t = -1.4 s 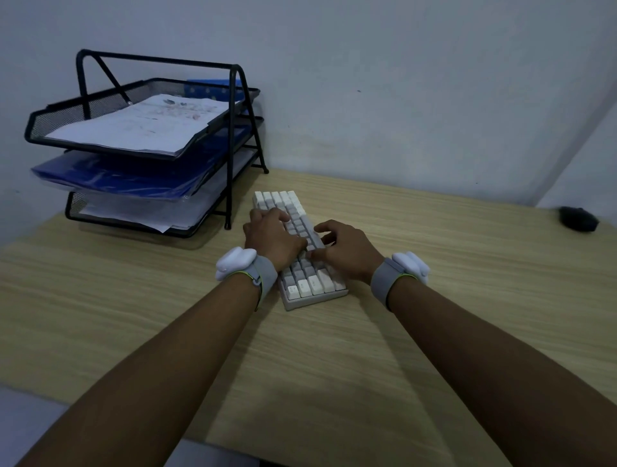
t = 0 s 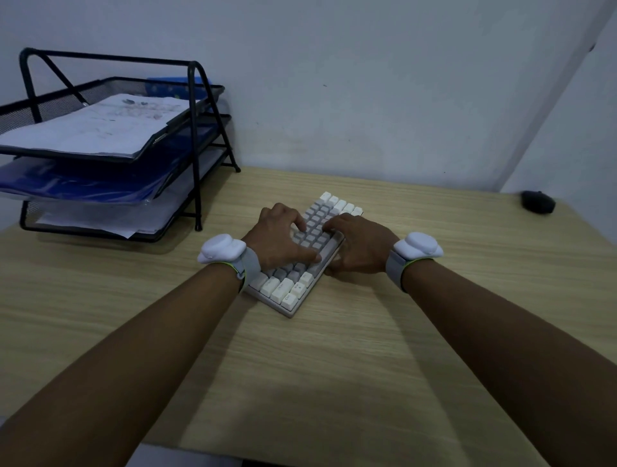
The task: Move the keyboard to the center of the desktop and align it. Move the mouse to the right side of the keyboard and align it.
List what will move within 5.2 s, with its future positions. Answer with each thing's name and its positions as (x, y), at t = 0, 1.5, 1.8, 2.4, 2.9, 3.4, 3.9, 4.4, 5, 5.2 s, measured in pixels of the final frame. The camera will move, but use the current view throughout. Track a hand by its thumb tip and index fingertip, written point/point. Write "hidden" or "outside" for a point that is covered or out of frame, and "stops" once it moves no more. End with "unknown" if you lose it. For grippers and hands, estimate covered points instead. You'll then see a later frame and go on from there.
grey and white keyboard: (307, 247) (358, 232) (358, 232) (362, 235) (359, 235) (360, 235) (336, 238) stops
left hand: (318, 257)/(306, 229) (337, 242)/(315, 223) (334, 245)/(315, 223) (336, 249)/(319, 233) (331, 248)/(316, 232) (334, 249)/(320, 233) (410, 244)/(406, 225) (478, 209)/(473, 193) (517, 201)/(516, 186) (521, 207)/(520, 188)
right hand: (322, 269)/(324, 227) (379, 257)/(407, 234) (384, 255)/(414, 230) (393, 259)/(421, 234) (391, 259)/(419, 235) (391, 259)/(423, 230) (444, 239)/(478, 218) (508, 208)/(548, 187) (532, 199)/(569, 183) (527, 201)/(562, 189)

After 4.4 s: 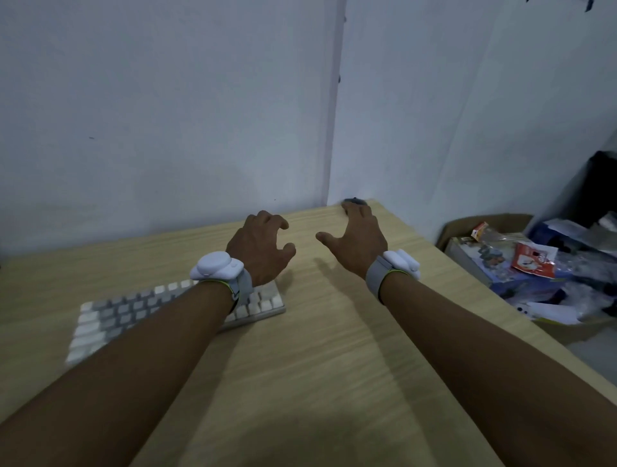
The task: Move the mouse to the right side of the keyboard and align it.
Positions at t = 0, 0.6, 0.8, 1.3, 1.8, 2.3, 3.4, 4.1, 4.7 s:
black computer mouse: (355, 203) (355, 203) (355, 203) (349, 206) (346, 216) (329, 248) (320, 282) stops
left hand: (291, 243)/(284, 226) (330, 219)/(326, 204) (337, 222)/(333, 204) (335, 229)/(332, 213) (329, 237)/(324, 222) (304, 273)/(297, 254) (283, 333)/(259, 271) stops
right hand: (319, 232)/(344, 203) (342, 212)/(364, 191) (342, 214)/(363, 195) (337, 210)/(355, 204) (333, 220)/(354, 204) (316, 257)/(336, 235) (305, 294)/(322, 271) stops

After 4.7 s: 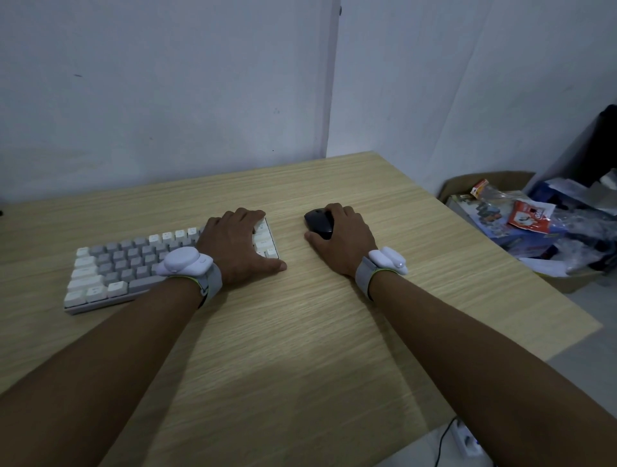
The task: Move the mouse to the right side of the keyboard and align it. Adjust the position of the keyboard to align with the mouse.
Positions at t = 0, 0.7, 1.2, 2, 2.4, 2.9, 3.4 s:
grey and white keyboard: (172, 260) (172, 260) (172, 260) (172, 260) (182, 257) stops
left hand: (287, 262)/(263, 210) (287, 263)/(263, 211) (287, 263)/(263, 210) (169, 296)/(114, 255) (150, 293)/(104, 267) (152, 294)/(107, 272) (151, 294)/(105, 273)
right hand: (307, 233)/(325, 213) (308, 233)/(328, 210) (306, 231)/(328, 204) (225, 284)/(259, 223) (235, 273)/(258, 231) (241, 269)/(262, 230) (235, 269)/(263, 225)

